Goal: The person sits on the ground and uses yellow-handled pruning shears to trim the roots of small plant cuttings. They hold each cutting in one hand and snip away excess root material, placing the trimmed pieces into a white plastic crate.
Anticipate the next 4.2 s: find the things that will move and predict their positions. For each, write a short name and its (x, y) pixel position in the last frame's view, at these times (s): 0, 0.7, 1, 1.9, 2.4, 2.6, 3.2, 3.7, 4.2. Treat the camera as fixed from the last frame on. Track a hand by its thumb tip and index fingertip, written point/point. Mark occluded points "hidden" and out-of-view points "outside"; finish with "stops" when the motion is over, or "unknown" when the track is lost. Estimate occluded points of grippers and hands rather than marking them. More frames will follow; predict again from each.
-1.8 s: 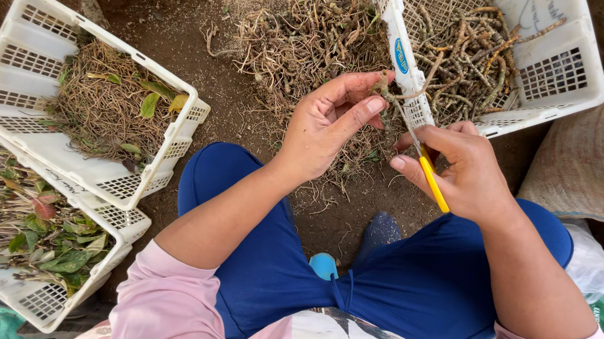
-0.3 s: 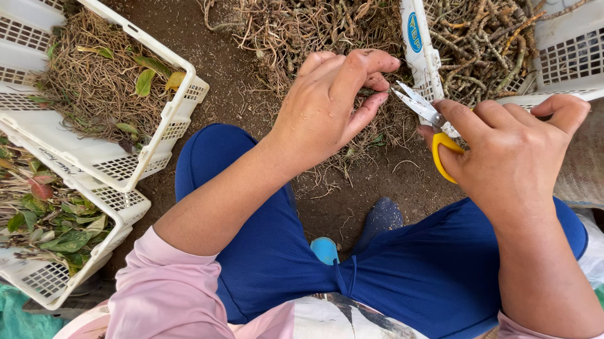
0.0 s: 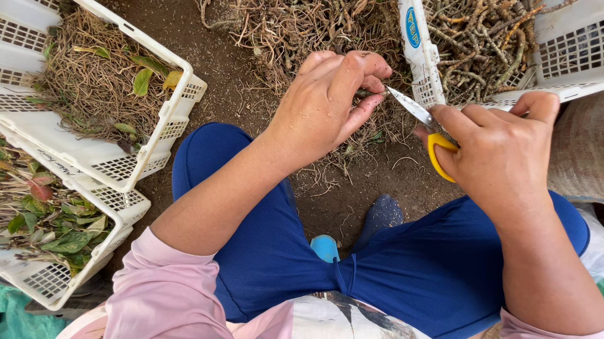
yellow-handled scissors: (436, 132) (385, 183) (395, 186) (434, 130) (432, 127) (423, 113) (435, 90) (438, 80) (426, 110)
knobby greenish cutting: (376, 91) (482, 33) hidden hidden hidden hidden hidden hidden hidden
pale yellow-tipped cutting: hidden hidden hidden hidden (361, 70) (367, 36) (345, 41) (363, 55) (369, 55)
left hand: (379, 98)/(381, 66) (448, 24)/outside outside (337, 87)/(342, 59) (358, 75)/(341, 79) (357, 52)/(343, 55) (355, 48)/(380, 50) (360, 48)/(367, 56) (365, 45)/(391, 27)
right hand: (421, 132)/(442, 120) (375, 194)/(390, 176) (383, 201)/(396, 179) (410, 143)/(444, 142) (409, 134)/(439, 140) (399, 122)/(422, 129) (410, 93)/(404, 76) (406, 83)/(407, 74) (398, 114)/(404, 102)

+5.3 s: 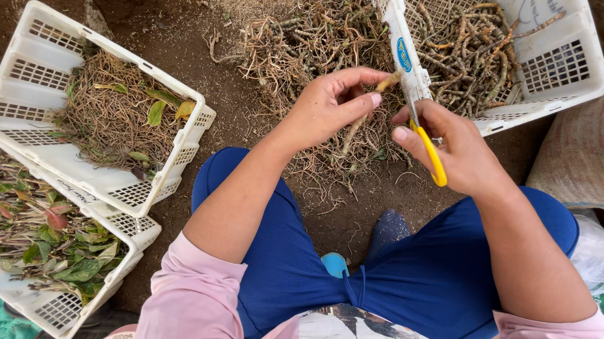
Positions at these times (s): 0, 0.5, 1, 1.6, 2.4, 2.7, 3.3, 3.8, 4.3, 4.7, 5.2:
yellow-handled scissors: (418, 128) (491, 83) (405, 149) (443, 120) (413, 150) (464, 125) (436, 126) (446, 132) (435, 134) (481, 107) (543, 93)
pale yellow-tipped cutting: (368, 105) (464, 48) (433, 43) stops
long slender cutting: hidden hidden hidden (367, 64) (365, 63) (373, 80) (402, 105) (398, 114) (383, 121) (367, 130) (430, 45)
left hand: (378, 100)/(388, 82) (385, 77)/(379, 80) (336, 132)/(339, 123) (368, 74)/(371, 62) (363, 74)/(375, 47) (366, 76)/(378, 45) (400, 120)/(407, 82) (402, 128)/(407, 93) (384, 136)/(396, 106) (373, 114)/(378, 104) (441, 61)/(436, 62)
right hand: (398, 134)/(402, 126) (460, 85)/(473, 74) (387, 156)/(394, 140) (420, 124)/(426, 116) (390, 162)/(414, 149) (435, 120)/(445, 118) (420, 122)/(443, 110) (415, 137)/(430, 122) (409, 137)/(423, 137) (456, 101)/(457, 109) (525, 81)/(510, 103)

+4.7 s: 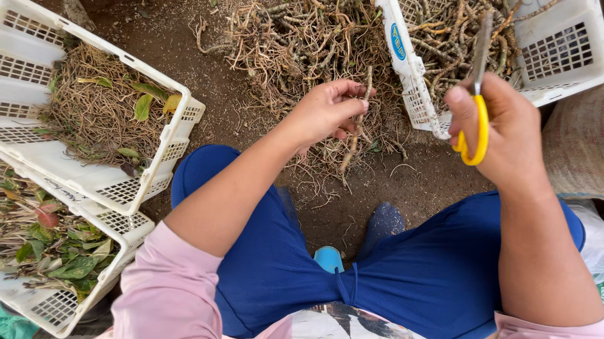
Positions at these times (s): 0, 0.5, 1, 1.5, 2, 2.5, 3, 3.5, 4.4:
yellow-handled scissors: (477, 98) (542, 82) (507, 97) (462, 116) (407, 142) (405, 135) (419, 129) (455, 107) (579, 93)
long slender cutting: (360, 122) (426, 31) hidden hidden hidden hidden hidden hidden hidden
short pale cutting with thin root: hidden hidden hidden (380, 61) (370, 47) (385, 60) (385, 63) (413, 114) hidden
left hand: (365, 106)/(371, 95) (437, 48)/(433, 48) (357, 142)/(360, 134) (370, 61)/(369, 61) (362, 69)/(370, 55) (380, 88)/(389, 73) (380, 93)/(385, 75) (398, 127)/(410, 97) (382, 155)/(379, 148)
right hand: (450, 92)/(452, 100) (523, 70)/(507, 93) (486, 89)/(474, 105) (436, 118)/(436, 121) (384, 149)/(397, 146) (379, 137)/(407, 142) (392, 130)/(409, 130) (426, 108)/(423, 108) (587, 54)/(563, 83)

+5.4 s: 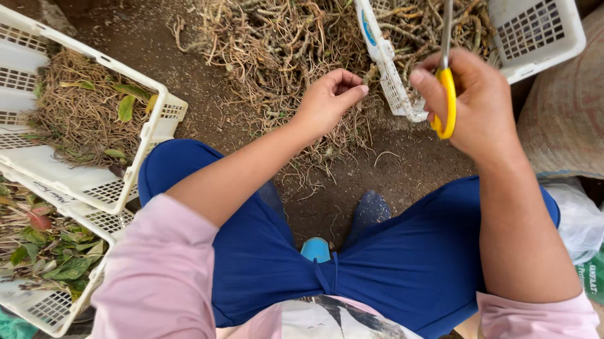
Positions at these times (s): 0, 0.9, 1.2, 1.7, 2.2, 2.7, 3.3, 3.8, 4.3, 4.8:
yellow-handled scissors: (444, 72) (391, 130) (391, 130) (387, 125) (381, 123) (371, 123) (368, 127) (384, 109) (424, 97) (499, 64)
short curved cutting: hidden (335, 57) (334, 59) (328, 74) (336, 90) (333, 85) (339, 90) (331, 77) hidden hidden
left hand: (367, 91)/(364, 88) (333, 78)/(331, 63) (335, 76)/(331, 61) (335, 80)/(335, 73) (352, 92)/(350, 88) (338, 79)/(346, 84) (344, 85)/(348, 91) (327, 75)/(339, 85) (334, 78)/(345, 92) outside
right hand: (413, 76)/(421, 73) (367, 144)/(377, 126) (367, 141)/(377, 124) (360, 133)/(377, 125) (358, 125)/(362, 128) (351, 124)/(356, 131) (344, 129)/(357, 133) (361, 109)/(374, 128) (397, 99)/(405, 97) (480, 57)/(467, 74)

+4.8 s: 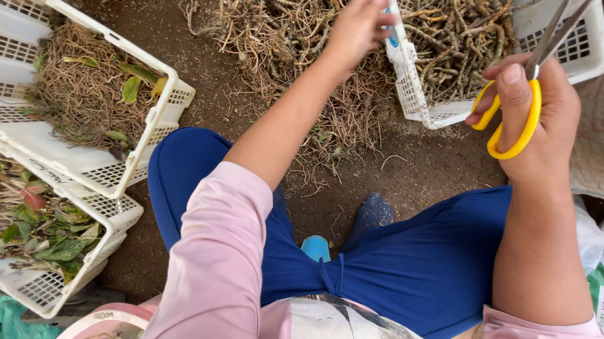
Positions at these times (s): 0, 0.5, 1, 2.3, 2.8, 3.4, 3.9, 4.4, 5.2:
yellow-handled scissors: (528, 79) (481, 89) (423, 101) (388, 128) (387, 127) (388, 128) (388, 124) (414, 107) (415, 107)
thick brown cutting: hidden hidden (346, 34) (350, 38) (361, 38) (358, 41) (358, 50) (371, 69) (366, 65)
left hand: outside (333, 82)/(322, 85) (330, 56)/(332, 65) (358, 93)/(355, 85) (360, 99)/(359, 90) (361, 99)/(355, 93) (353, 92)/(360, 90) (357, 108)/(377, 101) (347, 99)/(367, 75)
right hand: (510, 70)/(492, 86) (458, 84)/(451, 89) (399, 105)/(406, 103) (363, 134)/(384, 131) (359, 133)/(383, 128) (364, 131)/(392, 136) (364, 129)/(398, 131) (383, 114)/(416, 104) (388, 108)/(397, 101)

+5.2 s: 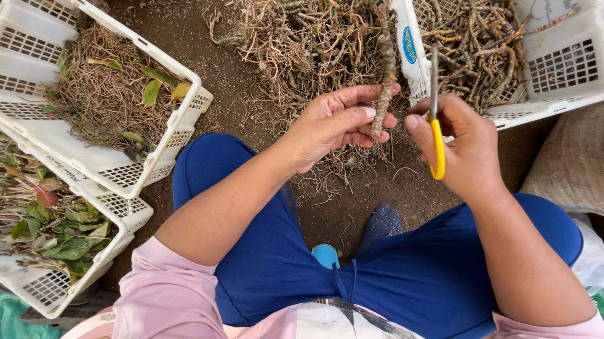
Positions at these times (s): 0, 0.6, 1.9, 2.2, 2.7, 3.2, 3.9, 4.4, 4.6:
yellow-handled scissors: (434, 121) (413, 133) (416, 134) (422, 126) (560, 80) (400, 174) (410, 149) (420, 141) (420, 139)
thick brown cutting: (388, 79) (375, 84) (395, 93) (384, 73) (494, 56) hidden hidden hidden hidden
small brown cutting: hidden hidden hidden hidden hidden hidden hidden (385, 78) (395, 86)
left hand: (370, 111)/(389, 89) (371, 104)/(390, 93) (376, 98)/(398, 93) (382, 105)/(386, 90) (371, 78)/(375, 64) (350, 67)/(347, 62) (357, 58)/(345, 62) (386, 93)/(401, 72) (387, 106)/(406, 72)
right hand: (408, 120)/(416, 114) (398, 133)/(416, 118) (391, 138)/(408, 124) (397, 130)/(403, 120) (532, 71)/(548, 56) (382, 188)/(402, 176) (392, 159)/(414, 155) (394, 151)/(421, 137) (393, 150)/(416, 133)

